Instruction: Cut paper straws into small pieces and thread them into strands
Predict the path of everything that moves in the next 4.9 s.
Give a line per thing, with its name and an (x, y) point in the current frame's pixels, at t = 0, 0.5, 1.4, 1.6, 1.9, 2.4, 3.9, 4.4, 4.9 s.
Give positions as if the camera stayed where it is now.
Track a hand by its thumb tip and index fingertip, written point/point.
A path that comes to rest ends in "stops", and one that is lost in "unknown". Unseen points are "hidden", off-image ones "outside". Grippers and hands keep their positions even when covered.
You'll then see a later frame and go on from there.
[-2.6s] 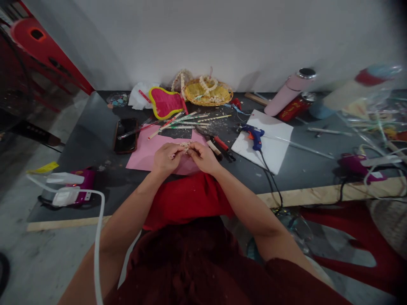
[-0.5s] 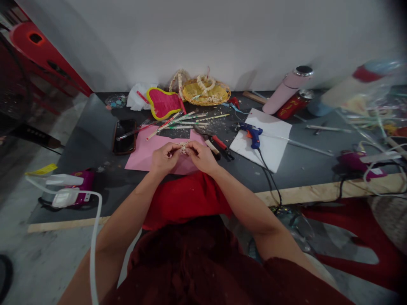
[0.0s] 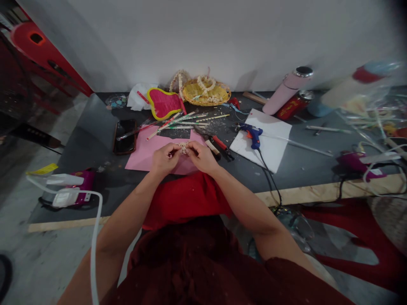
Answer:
red-handled shears: (213, 141) (213, 141) (208, 137) (209, 137) (210, 136) (222, 120) (188, 144) stops
left hand: (180, 152)/(182, 150) (180, 151)/(181, 149) (179, 151)/(181, 149) (180, 150)/(181, 149) (180, 150)/(181, 149) (178, 149)/(179, 148) (171, 142)/(172, 145) stops
right hand: (186, 151)/(184, 151) (188, 151)/(185, 150) (206, 144)/(209, 143) (208, 144)/(211, 143) (208, 142)/(211, 144) (210, 135)/(210, 128) (198, 153)/(192, 140) stops

